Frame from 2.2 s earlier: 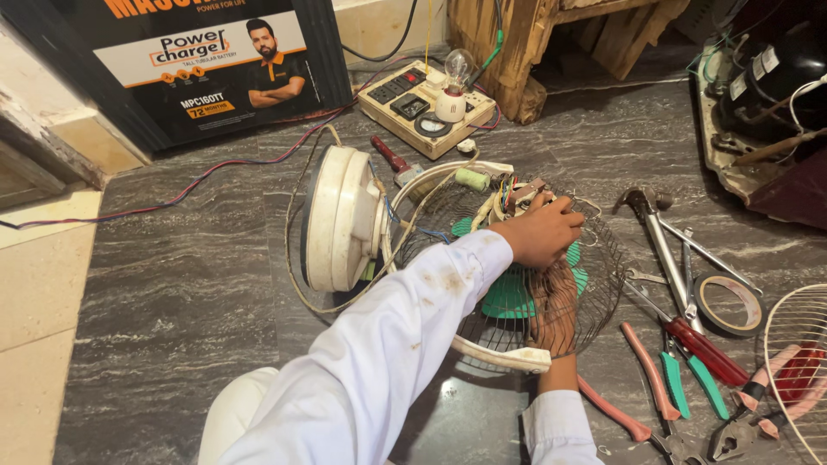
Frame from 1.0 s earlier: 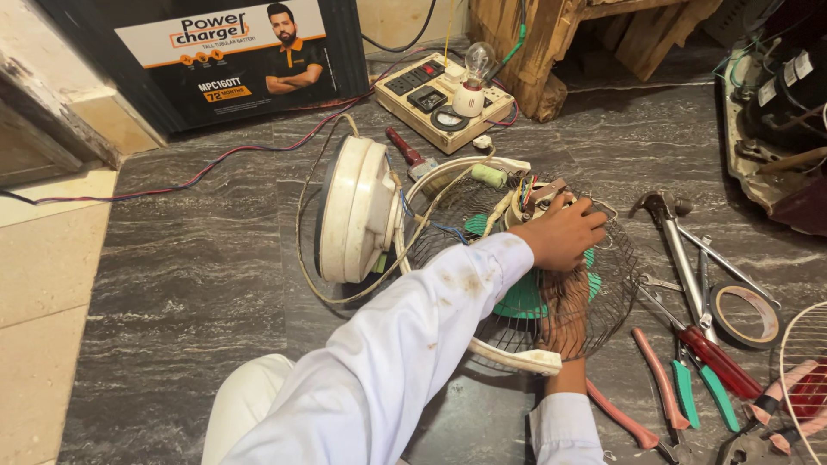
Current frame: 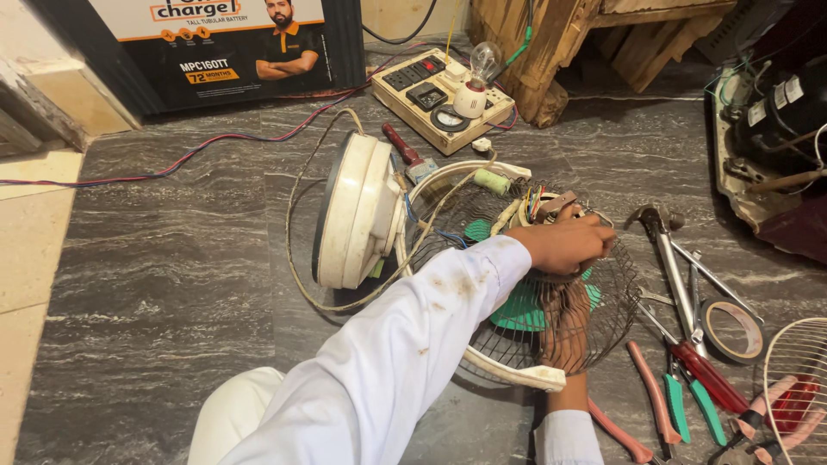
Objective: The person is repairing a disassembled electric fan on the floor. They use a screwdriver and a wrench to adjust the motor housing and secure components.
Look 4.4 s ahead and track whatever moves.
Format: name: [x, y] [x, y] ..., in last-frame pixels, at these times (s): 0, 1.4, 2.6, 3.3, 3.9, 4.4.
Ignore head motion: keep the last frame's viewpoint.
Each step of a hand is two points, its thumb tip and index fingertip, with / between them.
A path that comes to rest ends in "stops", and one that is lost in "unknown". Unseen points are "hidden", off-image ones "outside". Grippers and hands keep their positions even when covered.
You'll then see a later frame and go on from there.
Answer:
left hand: [572, 266]/[581, 268] [565, 266]/[569, 267] [572, 272]/[576, 251] [573, 273]/[583, 252] [573, 259]/[567, 250] [577, 258]/[565, 253]

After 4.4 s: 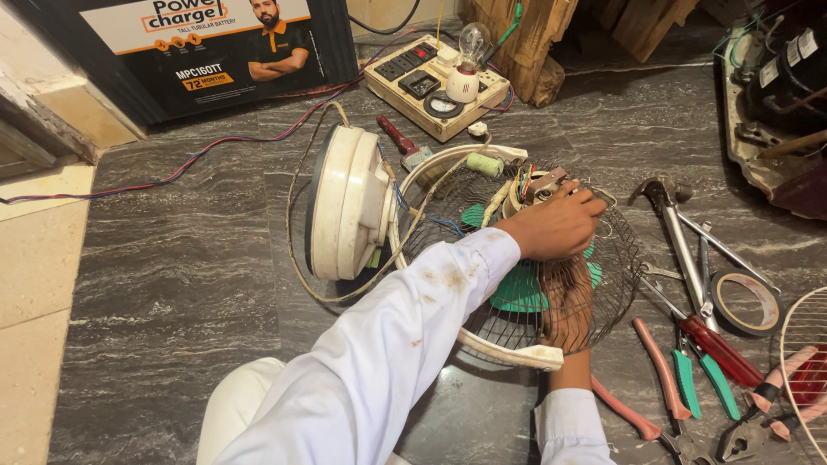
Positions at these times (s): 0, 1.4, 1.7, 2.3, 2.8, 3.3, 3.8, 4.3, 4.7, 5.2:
disassembled cream fan with green blades: [474, 216] [479, 214] [478, 217] [472, 216] [485, 249] [492, 245] [490, 245] [490, 248] [492, 249] [490, 259]
long pink-handled pliers: [664, 409] [664, 409] [664, 409] [664, 409] [664, 409] [664, 409] [664, 409] [643, 397] [680, 357] [563, 320]
left hand: [586, 239]/[574, 234] [611, 225]/[597, 224] [624, 216]/[609, 217] [608, 155]/[629, 177] [488, 184]/[480, 174] [501, 215]/[493, 187] [506, 225]/[495, 182] [513, 225]/[496, 181] [513, 227]/[496, 184] [525, 255]/[496, 185]

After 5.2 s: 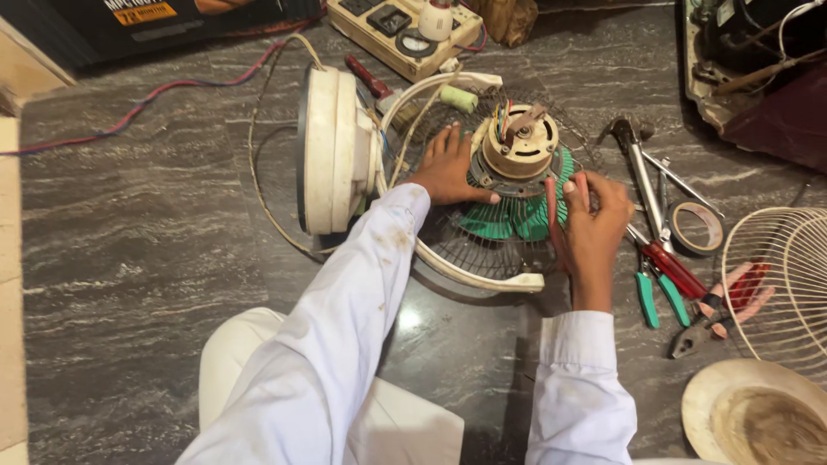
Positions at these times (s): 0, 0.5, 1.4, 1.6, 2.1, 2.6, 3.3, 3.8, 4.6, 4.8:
long pink-handled pliers: [565, 232] [568, 263] [636, 173] [575, 150] [545, 122] [502, 112] [542, 120] [514, 105] [534, 109] [532, 108]
right hand: [568, 188]/[578, 179] [572, 207]/[588, 215] [673, 159]/[694, 137] [614, 122]/[637, 81] [586, 91]/[602, 48] [498, 98]/[508, 24] [554, 84]/[592, 28] [512, 82]/[532, 15] [542, 99]/[553, 73] [540, 95]/[550, 80]

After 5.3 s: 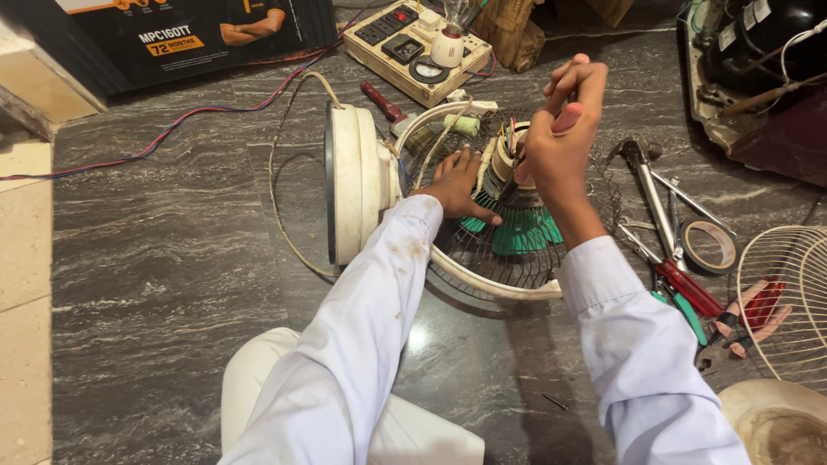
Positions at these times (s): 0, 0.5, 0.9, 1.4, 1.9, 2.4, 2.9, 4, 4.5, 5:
long pink-handled pliers: [544, 134] [544, 128] [540, 125] [513, 145] [562, 148] [520, 116] [530, 122] [518, 140] [514, 136] [522, 138]
left hand: [496, 227]/[476, 154] [493, 229]/[477, 155] [490, 227]/[479, 159] [483, 221]/[482, 153] [485, 224]/[480, 149] [499, 192]/[481, 151] [499, 172]/[484, 150] [493, 187]/[489, 161] [493, 181]/[489, 158] [495, 194]/[487, 157]
right hand: [544, 110]/[560, 89] [534, 108]/[551, 74] [533, 115]/[544, 78] [510, 140]/[501, 91] [550, 125]/[609, 88] [483, 72]/[573, 29] [499, 77]/[568, 42] [530, 126]/[509, 96] [510, 124]/[503, 97] [531, 123]/[509, 95]

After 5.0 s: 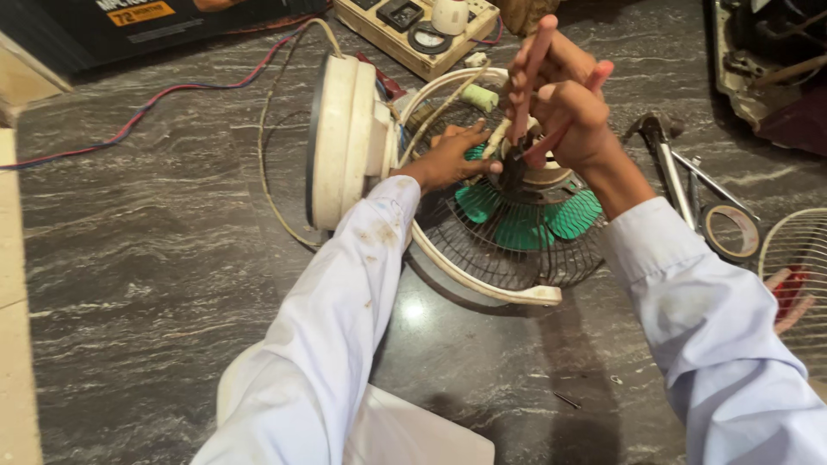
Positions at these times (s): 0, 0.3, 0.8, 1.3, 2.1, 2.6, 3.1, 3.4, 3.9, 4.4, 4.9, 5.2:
disassembled cream fan with green blades: [470, 196] [468, 206] [461, 183] [465, 173] [467, 177] [436, 185] [466, 185] [460, 184] [459, 206] [461, 205] [471, 209] [475, 209]
long pink-handled pliers: [532, 116] [532, 123] [534, 104] [563, 73] [548, 105] [519, 117] [538, 131] [539, 153] [525, 142] [540, 127] [564, 138] [574, 146]
left hand: [499, 173]/[490, 132] [500, 204]/[482, 109] [553, 147]/[526, 118] [536, 36]/[607, 21] [538, 68]/[592, 79] [502, 113]/[535, 91] [529, 95]/[594, 108] [535, 198]/[526, 133] [502, 221]/[491, 133] [496, 227]/[478, 126] [506, 222]/[486, 121] [512, 222]/[492, 121]
right hand: [543, 100]/[519, 68] [544, 111]/[518, 77] [543, 70]/[551, 33] [516, 36]/[618, 15] [529, 75]/[611, 65] [502, 55]/[569, 69] [519, 94]/[575, 111] [531, 109]/[585, 129] [513, 108]/[557, 125] [522, 109]/[575, 106] [559, 114]/[618, 70] [593, 120]/[650, 74]

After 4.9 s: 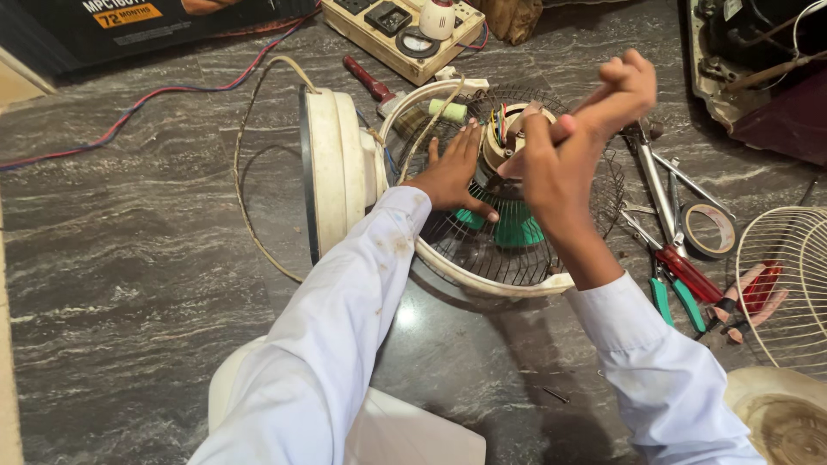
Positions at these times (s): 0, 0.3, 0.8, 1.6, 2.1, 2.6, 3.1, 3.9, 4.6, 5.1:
long pink-handled pliers: [549, 139] [559, 147] [558, 142] [539, 109] [526, 122] [524, 126] [490, 135] [537, 123] [498, 134] [509, 131]
left hand: [494, 223]/[473, 124] [500, 223]/[479, 124] [503, 224]/[481, 124] [500, 227]/[480, 127] [494, 233]/[477, 131] [490, 234]/[474, 133] [482, 239]/[486, 145] [494, 230]/[486, 129] [486, 236]/[491, 144] [482, 236]/[486, 138]
right hand: [543, 116]/[599, 74] [576, 122]/[630, 78] [566, 91]/[639, 41] [527, 78]/[600, 52] [514, 97]/[573, 72] [511, 103]/[566, 75] [475, 127]/[503, 76] [503, 113]/[548, 54] [484, 119]/[508, 91] [485, 120]/[510, 94]

